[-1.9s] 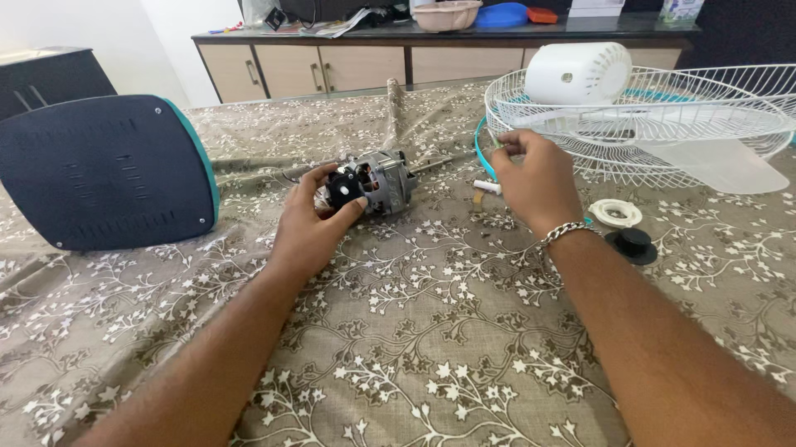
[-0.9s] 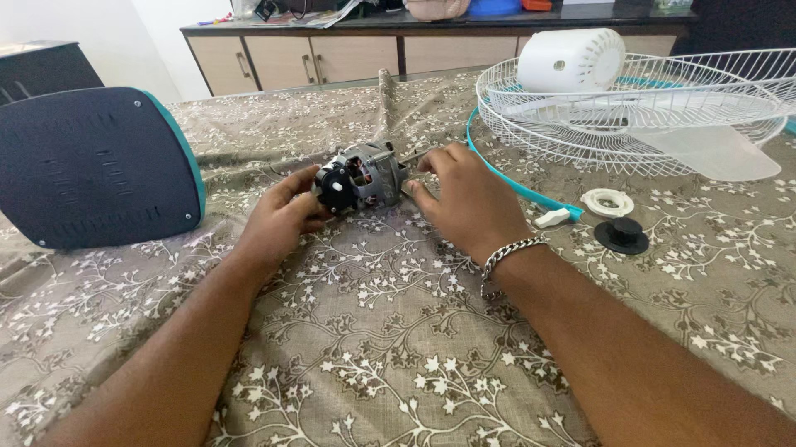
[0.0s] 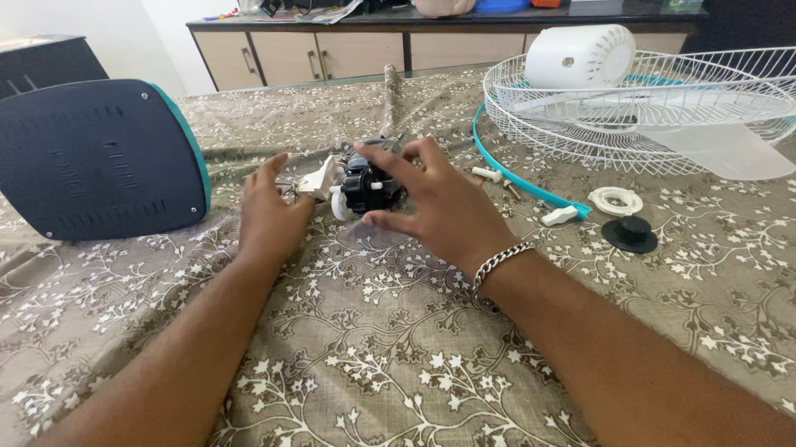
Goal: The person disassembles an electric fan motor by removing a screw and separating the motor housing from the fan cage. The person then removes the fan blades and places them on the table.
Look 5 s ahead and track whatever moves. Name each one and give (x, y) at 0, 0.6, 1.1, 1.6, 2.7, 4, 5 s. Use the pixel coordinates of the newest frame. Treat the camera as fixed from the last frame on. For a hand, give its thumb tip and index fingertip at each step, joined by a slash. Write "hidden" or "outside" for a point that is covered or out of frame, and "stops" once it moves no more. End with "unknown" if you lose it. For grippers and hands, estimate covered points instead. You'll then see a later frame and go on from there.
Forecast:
fan motor with white bracket: (367, 181) (373, 181) (383, 176) (383, 175) (370, 187) (352, 169) (336, 163)
curved metal link arm: (476, 184) (476, 184) (476, 184) (476, 184) hidden hidden (353, 139)
left hand: (310, 201)/(282, 157) (328, 210)/(302, 164) (341, 174)/(307, 168) (335, 218)/(318, 157) (338, 233)/(362, 131) (310, 176)/(353, 130) (365, 145)/(366, 136)
right hand: (363, 224)/(361, 151) (363, 213)/(380, 171) (401, 191)/(403, 157) (381, 197)/(410, 160) (394, 179)/(403, 146) (462, 207)/(477, 194) (385, 178)/(395, 177)

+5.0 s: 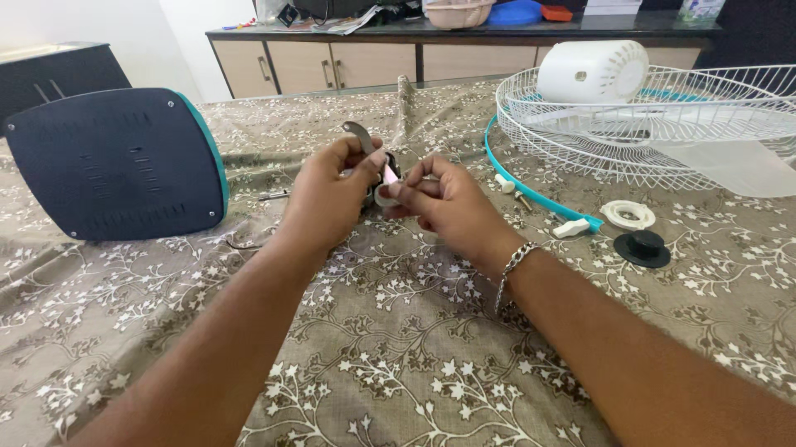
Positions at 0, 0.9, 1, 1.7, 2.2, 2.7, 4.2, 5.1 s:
fan motor with white bracket: (381, 176) (381, 176) (381, 176) (349, 179) (351, 184) (353, 186) (360, 170) (356, 173)
curved metal link arm: (371, 149) (385, 206) (389, 202) (378, 223) (369, 208) (366, 217) (376, 207) (392, 193)
left hand: (381, 155)/(381, 146) (391, 214)/(389, 198) (376, 200)/(364, 193) (332, 215)/(301, 180) (324, 163)/(323, 185) (322, 158)/(327, 176) (333, 180)/(304, 142) (294, 177)/(291, 159)
right hand: (399, 187)/(408, 186) (408, 195)/(404, 199) (410, 194)/(408, 192) (397, 216)/(404, 210) (393, 202)/(401, 201) (390, 203)/(390, 206) (390, 195)/(390, 194) (402, 171)/(404, 173)

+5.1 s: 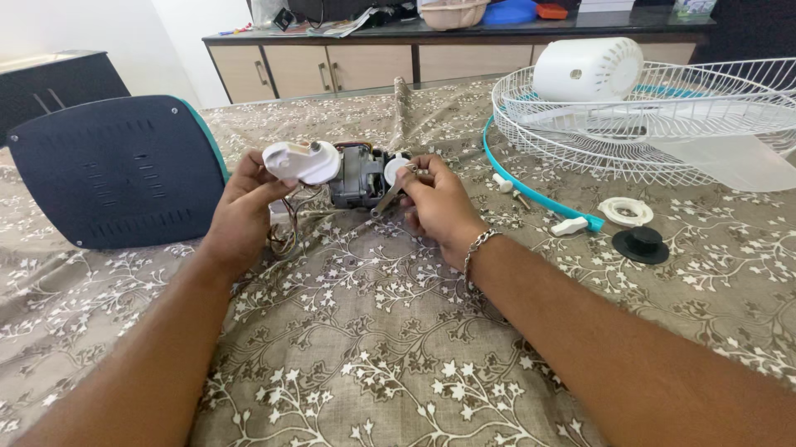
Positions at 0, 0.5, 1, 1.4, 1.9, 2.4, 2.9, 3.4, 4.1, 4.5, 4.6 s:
curved metal link arm: (391, 194) (390, 201) (396, 201) (398, 203) (405, 202) (383, 203) (378, 199) (381, 193) (380, 190) (387, 186) (391, 179)
left hand: (293, 180)/(289, 162) (328, 178)/(316, 201) (365, 172)/(340, 167) (378, 211)/(338, 135) (381, 212)/(332, 143) (364, 210)/(335, 156) (380, 221)/(346, 176) (380, 209)/(354, 193) (379, 205)/(355, 202) (374, 198)/(355, 201) (371, 196)/(353, 196)
right hand: (401, 172)/(403, 174) (399, 174)/(403, 174) (405, 178)/(405, 178) (408, 180)/(410, 182) (414, 177)/(417, 172) (407, 181)/(406, 180) (406, 177)/(406, 177) (404, 178)/(406, 177) (408, 177)/(408, 175) (405, 179)/(406, 177) (392, 191)/(405, 172)

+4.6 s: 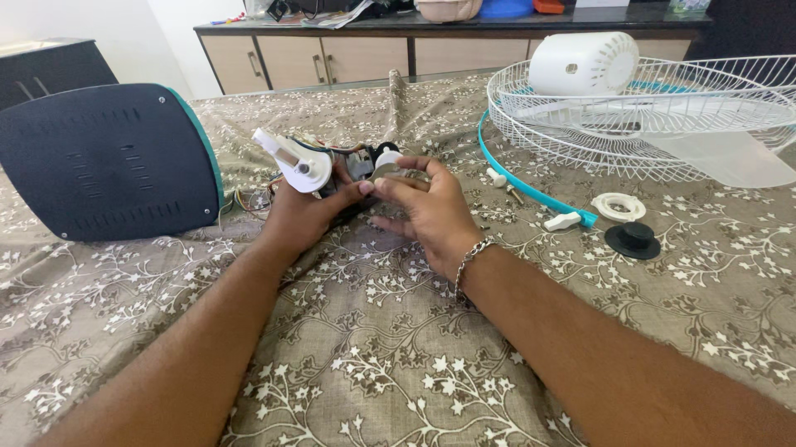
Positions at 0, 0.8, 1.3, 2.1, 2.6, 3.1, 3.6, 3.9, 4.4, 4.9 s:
right hand: (385, 184)/(398, 164) (392, 177)/(413, 171) (395, 176)/(407, 178) (490, 168)/(490, 163) (516, 157)/(522, 171) (528, 181)/(533, 174) (540, 172)/(533, 171) (561, 183)/(563, 170) (551, 232)/(547, 221) (545, 219)/(537, 198)

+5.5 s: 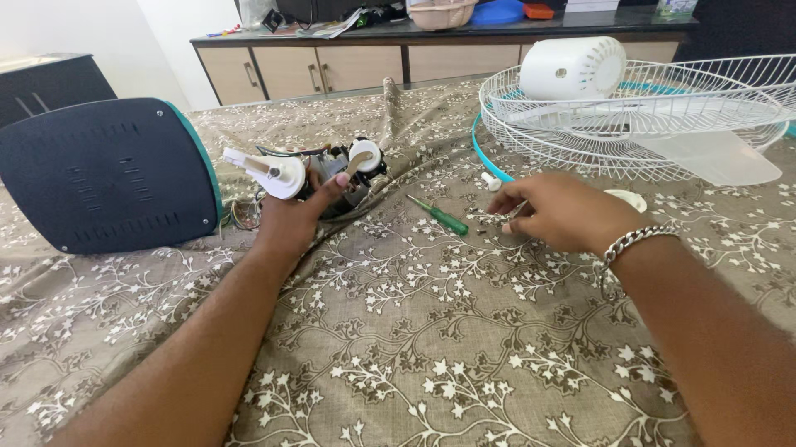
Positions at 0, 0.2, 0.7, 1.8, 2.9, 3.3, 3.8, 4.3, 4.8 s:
white plastic wing knob: (546, 222) (547, 222) (548, 223) hidden (551, 152) (532, 224) stops
white plastic pin knob: (491, 181) (491, 181) (491, 181) (491, 181) (491, 181) (491, 181) (495, 181) (462, 189) (463, 185)
right hand: (503, 230)/(493, 212) (495, 227)/(496, 210) (389, 245)/(393, 200) (471, 195)/(463, 189) (552, 159)/(548, 158) (543, 202)/(533, 193) (504, 188)/(510, 182) (471, 193)/(458, 185) (481, 216)/(479, 211)

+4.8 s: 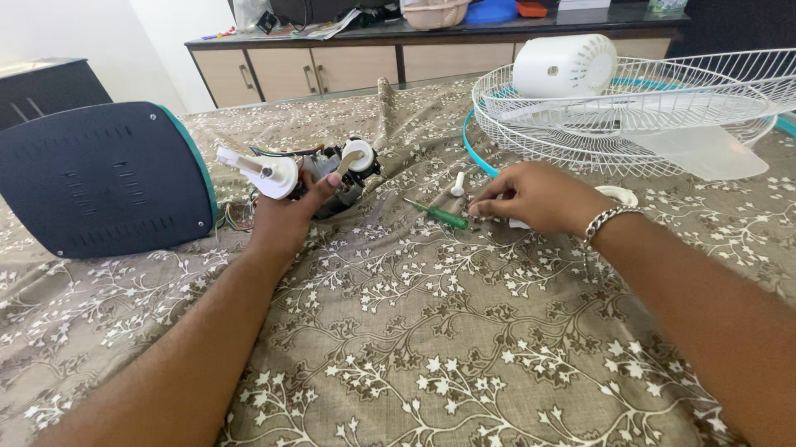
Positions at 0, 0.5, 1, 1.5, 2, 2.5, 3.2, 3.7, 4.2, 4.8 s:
white plastic wing knob: (519, 223) (519, 223) (519, 223) (519, 223) (519, 223) (516, 185) (495, 205) stops
black round blade cap: (616, 237) (616, 237) (616, 237) (616, 237) (616, 237) (616, 237) (619, 232) (633, 127) (502, 170) (502, 170)
white plastic ring nut: (618, 196) (618, 196) (618, 196) (618, 196) (618, 196) (618, 196) (618, 196) (618, 196) (618, 196) (563, 199)
right hand: (477, 214)/(475, 208) (492, 208)/(482, 200) (510, 191)/(499, 186) (527, 208)/(492, 202) (530, 195)/(518, 184) (529, 168)/(528, 151) (600, 219)/(612, 198) (642, 118)/(641, 111) (624, 173)/(635, 168) (546, 167)/(547, 160)

